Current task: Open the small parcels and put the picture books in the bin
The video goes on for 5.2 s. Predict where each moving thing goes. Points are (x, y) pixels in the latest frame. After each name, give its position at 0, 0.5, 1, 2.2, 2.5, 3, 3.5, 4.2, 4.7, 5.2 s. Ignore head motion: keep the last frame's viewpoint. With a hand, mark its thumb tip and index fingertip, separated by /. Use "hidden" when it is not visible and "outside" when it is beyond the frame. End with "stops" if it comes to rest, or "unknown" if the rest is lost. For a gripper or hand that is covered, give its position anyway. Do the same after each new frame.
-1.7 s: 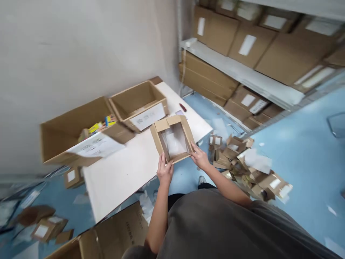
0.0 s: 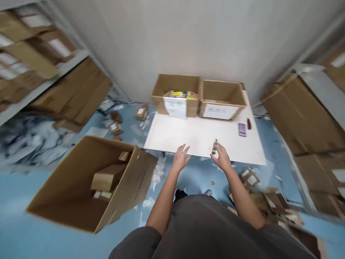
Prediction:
small taped parcel with white label: hidden (136, 171) (136, 171) (136, 171) (135, 171) (138, 173) (138, 171) (135, 171) (114, 174) (84, 163)
left hand: (189, 155)/(189, 147) (103, 183)/(95, 177) (98, 180)/(87, 177) (135, 173)/(132, 173) (133, 176)/(132, 176) (141, 173)/(136, 171) (141, 172)/(132, 174) (135, 176)/(128, 171) (115, 180)/(105, 173) (83, 174)/(67, 161)
right hand: (211, 154)/(213, 144) (119, 162)/(109, 154) (98, 154)/(89, 149) (133, 168)/(128, 165) (135, 169)/(127, 167) (138, 171)/(131, 172) (136, 168)/(131, 169) (139, 167)/(129, 168) (120, 168)/(108, 169) (100, 158)/(76, 154)

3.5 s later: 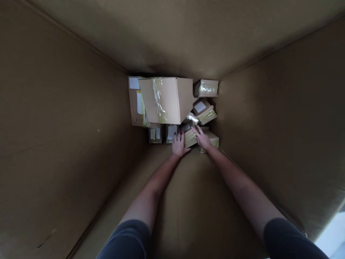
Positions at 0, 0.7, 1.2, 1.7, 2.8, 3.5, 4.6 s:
small taped parcel with white label: (189, 137) (189, 136) (196, 161) hidden outside outside outside
left hand: (189, 148)/(183, 131) (183, 146)/(188, 127) (185, 182)/(198, 152) unknown
right hand: (195, 138)/(191, 127) (199, 145)/(194, 127) (214, 175)/(208, 150) unknown

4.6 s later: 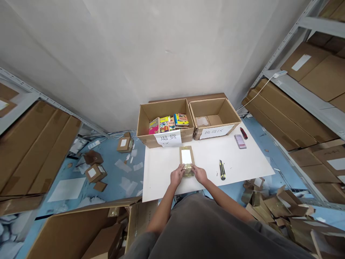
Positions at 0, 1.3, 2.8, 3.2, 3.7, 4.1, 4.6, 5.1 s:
small taped parcel with white label: (187, 159) (186, 170) (185, 162) (185, 162) (185, 168) (186, 166) (186, 164) (188, 165)
black and yellow utility knife: (222, 170) (222, 170) (222, 170) (222, 170) (222, 170) (222, 170) (222, 167) (217, 162)
left hand: (184, 171)/(184, 164) (181, 165)/(178, 156) (181, 158)/(177, 154) (182, 173)/(177, 161) (181, 165)/(178, 160) (182, 177)/(179, 156) (184, 174)/(180, 155) (187, 176)/(181, 156)
right hand: (193, 169)/(191, 165) (191, 160)/(191, 154) (191, 155)/(191, 151) (193, 171)/(192, 159) (189, 161)/(190, 154) (206, 164)/(207, 157) (222, 171)/(224, 166) (215, 166)/(216, 158)

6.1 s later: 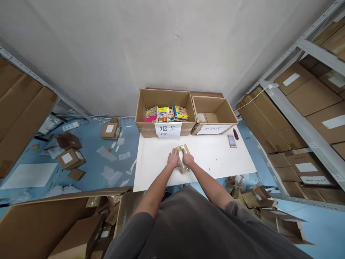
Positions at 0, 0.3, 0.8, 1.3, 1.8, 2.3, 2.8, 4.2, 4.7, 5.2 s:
small taped parcel with white label: (182, 158) (183, 158) (184, 159) (185, 158) (182, 158) (176, 161) (176, 162) (175, 161) (177, 163) (185, 162)
black and yellow utility knife: (192, 155) (185, 155) (191, 171) (200, 167) (196, 158) (193, 162) (194, 172) (213, 166) (192, 163) (194, 154)
left hand: (182, 168)/(180, 150) (182, 167)/(180, 151) (182, 168)/(180, 151) (182, 167)/(180, 151) (184, 168)/(187, 164) (181, 172)/(183, 164) (182, 171)/(183, 162) (179, 161)/(177, 154) (181, 162)/(176, 156) (180, 172)/(186, 163)

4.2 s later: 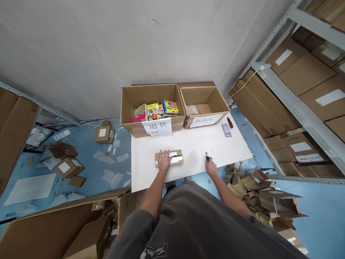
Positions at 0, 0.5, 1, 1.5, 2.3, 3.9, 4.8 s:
small taped parcel with white label: (169, 158) (172, 160) (179, 158) (169, 161) (169, 159) (170, 162) (178, 159)
black and yellow utility knife: (208, 158) (187, 158) (188, 149) (184, 152) (187, 166) (193, 159) (189, 162)
left hand: (173, 158)/(171, 151) (175, 159)/(170, 153) (175, 168)/(180, 159) (176, 169)/(177, 161) (175, 169)/(174, 157) (175, 159)/(170, 152) (177, 164)/(172, 158)
right hand: (203, 161)/(204, 159) (182, 159)/(187, 157) (183, 152)/(188, 148) (181, 156)/(184, 152) (185, 166)/(188, 170) (191, 161)/(194, 158) (185, 162)/(183, 159)

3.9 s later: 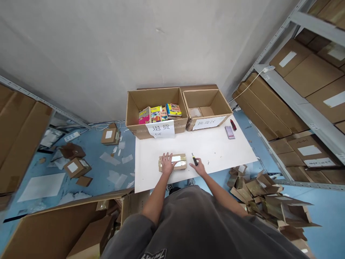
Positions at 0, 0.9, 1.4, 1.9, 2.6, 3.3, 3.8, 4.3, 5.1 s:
small taped parcel with white label: (172, 163) (181, 160) (177, 163) (176, 156) (178, 155) (177, 155) (178, 155) (179, 153) (175, 159)
black and yellow utility knife: (195, 161) (191, 164) (192, 162) (186, 162) (180, 147) (176, 148) (185, 159) (195, 166) (190, 153)
left hand: (177, 161)/(172, 153) (179, 166)/(175, 159) (176, 170)/(173, 166) (174, 163)/(170, 161) (181, 165)/(174, 150) (181, 165)/(173, 150) (180, 164)/(173, 150) (181, 163)/(173, 150) (181, 168)/(182, 159)
right hand: (193, 163)/(196, 160) (187, 163)/(185, 160) (187, 161)/(186, 158) (182, 159)/(180, 156) (179, 149)/(178, 146) (175, 153)/(177, 149) (179, 162)/(182, 158) (192, 167)/(193, 165) (187, 155)/(189, 152)

